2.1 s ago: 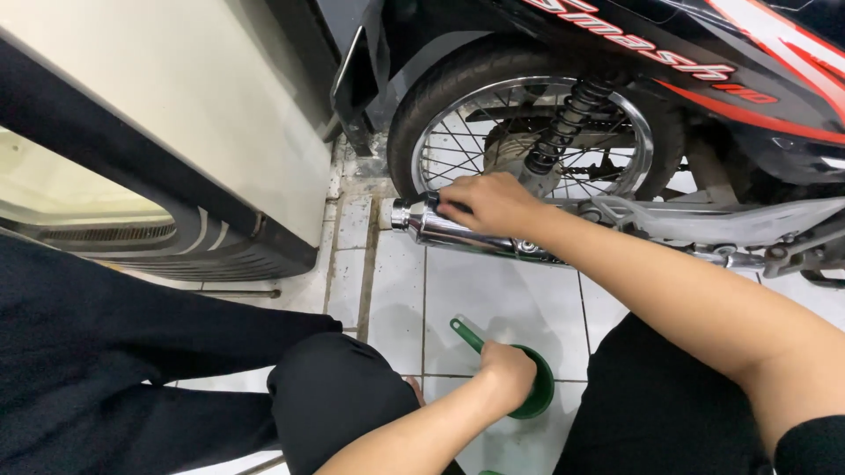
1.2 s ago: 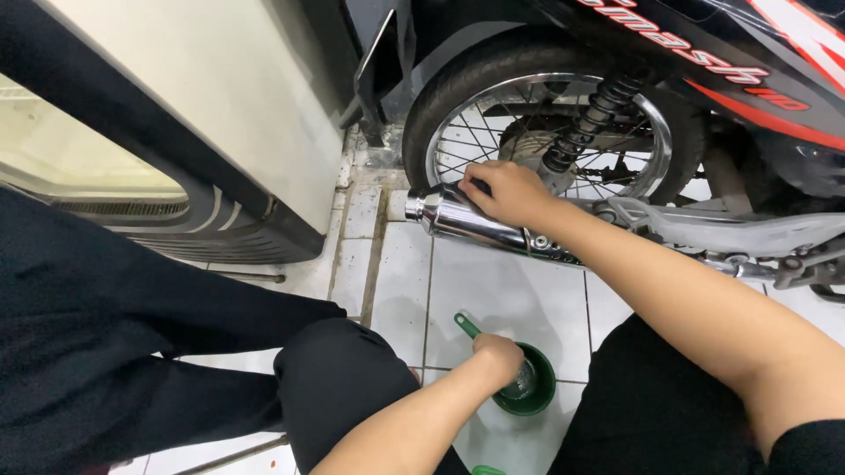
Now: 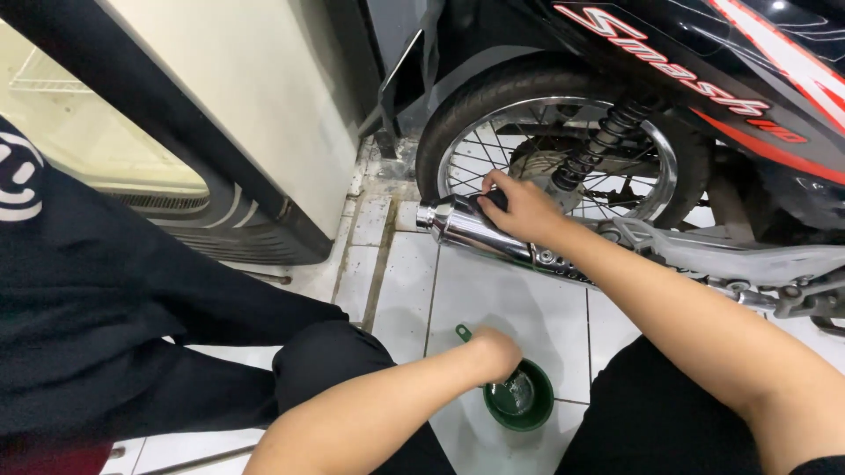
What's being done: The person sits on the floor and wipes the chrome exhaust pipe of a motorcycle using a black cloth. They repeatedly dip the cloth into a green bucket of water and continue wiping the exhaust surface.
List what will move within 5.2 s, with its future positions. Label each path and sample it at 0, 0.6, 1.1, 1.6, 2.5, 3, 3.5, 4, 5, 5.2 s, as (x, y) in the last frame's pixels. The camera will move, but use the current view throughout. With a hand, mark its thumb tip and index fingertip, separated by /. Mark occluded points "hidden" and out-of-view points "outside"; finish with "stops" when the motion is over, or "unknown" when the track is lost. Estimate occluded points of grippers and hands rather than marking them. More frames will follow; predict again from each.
black cloth: (496, 199) (490, 193) (489, 205) (491, 201) (483, 211) stops
right hand: (484, 209)/(483, 195) (475, 192)/(474, 186) (471, 211)/(470, 204) (481, 203)/(474, 197) (481, 218)/(468, 202) (485, 213)/(471, 200) (483, 215)/(469, 201) (487, 218)/(472, 204) (485, 215)/(472, 203) (485, 211)/(468, 200)

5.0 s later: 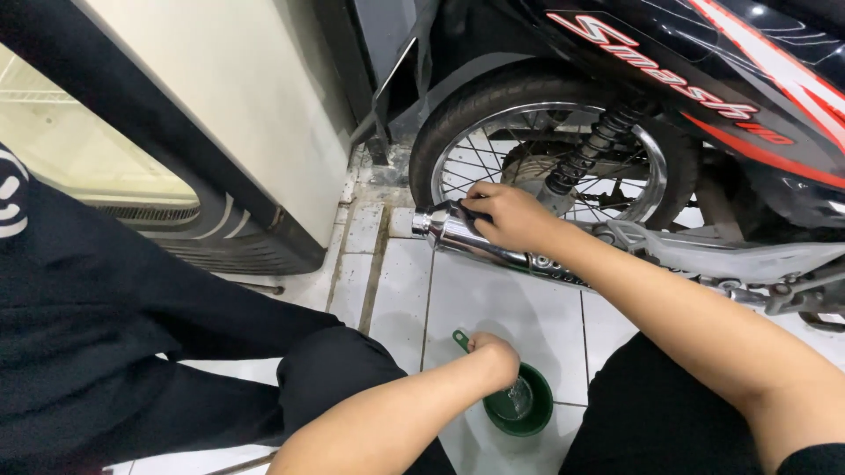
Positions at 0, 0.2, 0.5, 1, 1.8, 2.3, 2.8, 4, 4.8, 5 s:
black cloth: (477, 215) (473, 214) (475, 220) (474, 224) (481, 228) (484, 228) (483, 227) (483, 230) (487, 236) (492, 242)

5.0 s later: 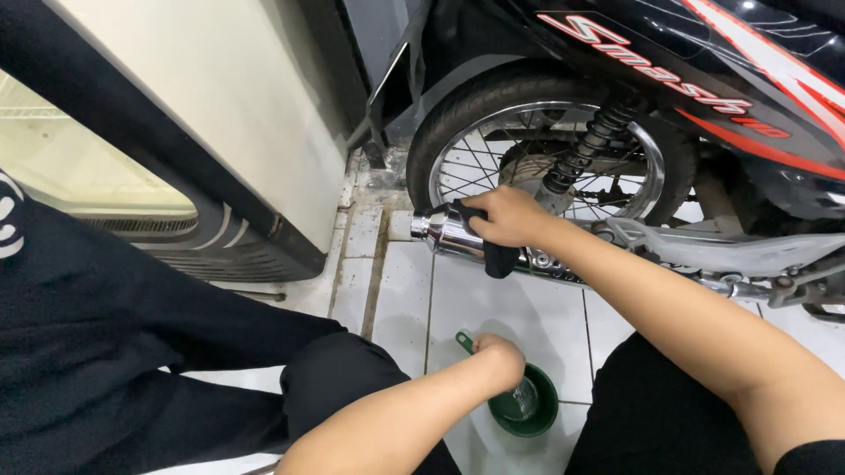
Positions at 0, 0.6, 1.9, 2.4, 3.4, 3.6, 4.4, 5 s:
right hand: (474, 223)/(460, 212) (479, 225)/(470, 213) (473, 203)/(474, 202) (480, 201)/(477, 202) (486, 218)/(484, 214) (477, 231)/(477, 228) (489, 214)/(489, 209) (501, 218)/(499, 215)

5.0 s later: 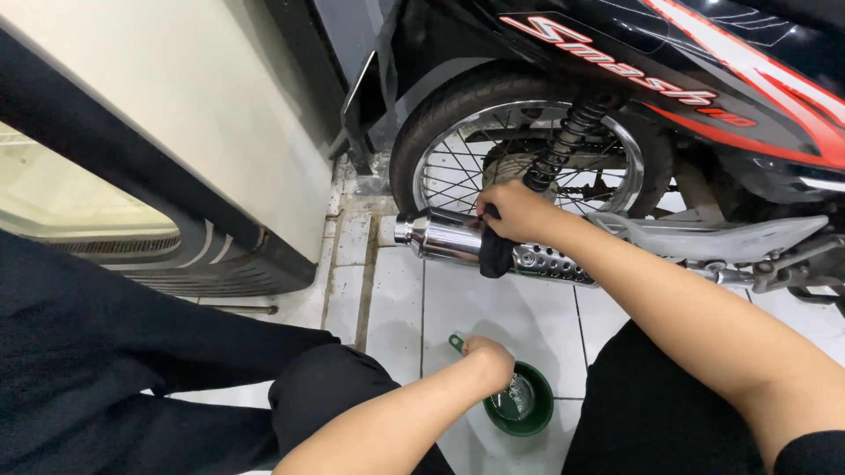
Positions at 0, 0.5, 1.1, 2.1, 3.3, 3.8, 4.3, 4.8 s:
black cloth: (494, 247) (502, 252) (512, 248) (501, 257) (456, 240) (448, 228) (442, 216) (437, 225)
right hand: (485, 218)/(483, 216) (498, 230)/(490, 213) (519, 227)/(512, 219) (493, 245)/(485, 221) (466, 236)/(444, 206) (458, 214)/(455, 197) (447, 221)/(454, 211) (432, 234)/(445, 233)

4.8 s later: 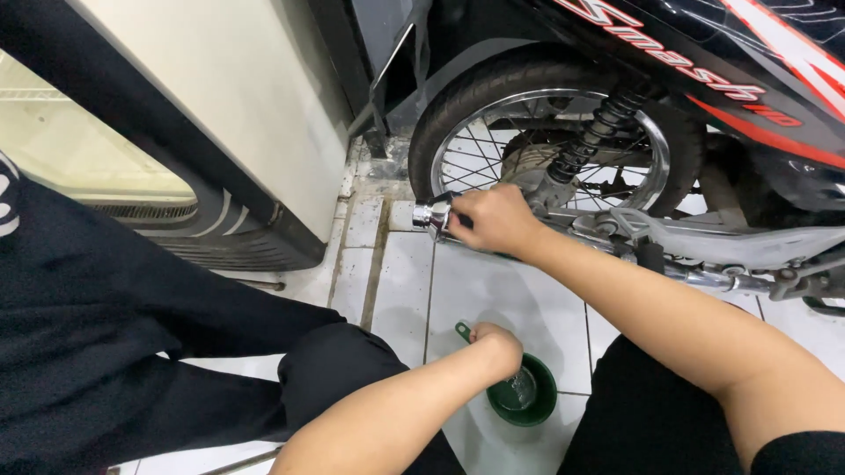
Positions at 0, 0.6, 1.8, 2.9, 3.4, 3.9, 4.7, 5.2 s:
black cloth: (457, 211) (461, 214) (463, 204) (495, 219) (487, 232) (495, 225) (505, 228) (492, 213)
left hand: (495, 359)/(496, 361) (492, 359)/(495, 358) (489, 364)/(491, 364) (476, 368)/(486, 362) (484, 364)/(491, 363) stops
right hand: (451, 219)/(465, 219) (449, 231)/(462, 229) (452, 209)/(462, 203) (490, 249)/(495, 189) (486, 265)/(482, 204) (498, 259)/(484, 180) (507, 263)/(501, 208) (490, 239)/(496, 196)

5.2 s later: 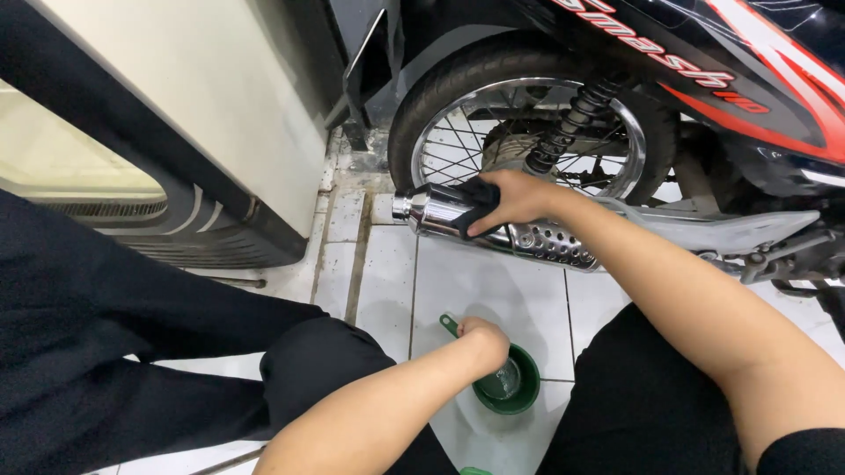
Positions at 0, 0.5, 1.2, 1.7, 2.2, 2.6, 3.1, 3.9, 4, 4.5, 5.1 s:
black cloth: (477, 205) (464, 220) (458, 204) (455, 205) (447, 217) (447, 212) (438, 218) (425, 201) (432, 187) (443, 180) (447, 200)
right hand: (474, 231)/(481, 187) (458, 256)/(461, 193) (447, 235)/(460, 193) (445, 234)/(460, 196) (445, 250)/(445, 185) (441, 246)/(442, 181) (446, 245)/(435, 176) (419, 231)/(434, 148) (409, 209)/(440, 152) (421, 192)/(443, 194) (429, 223)/(445, 189)

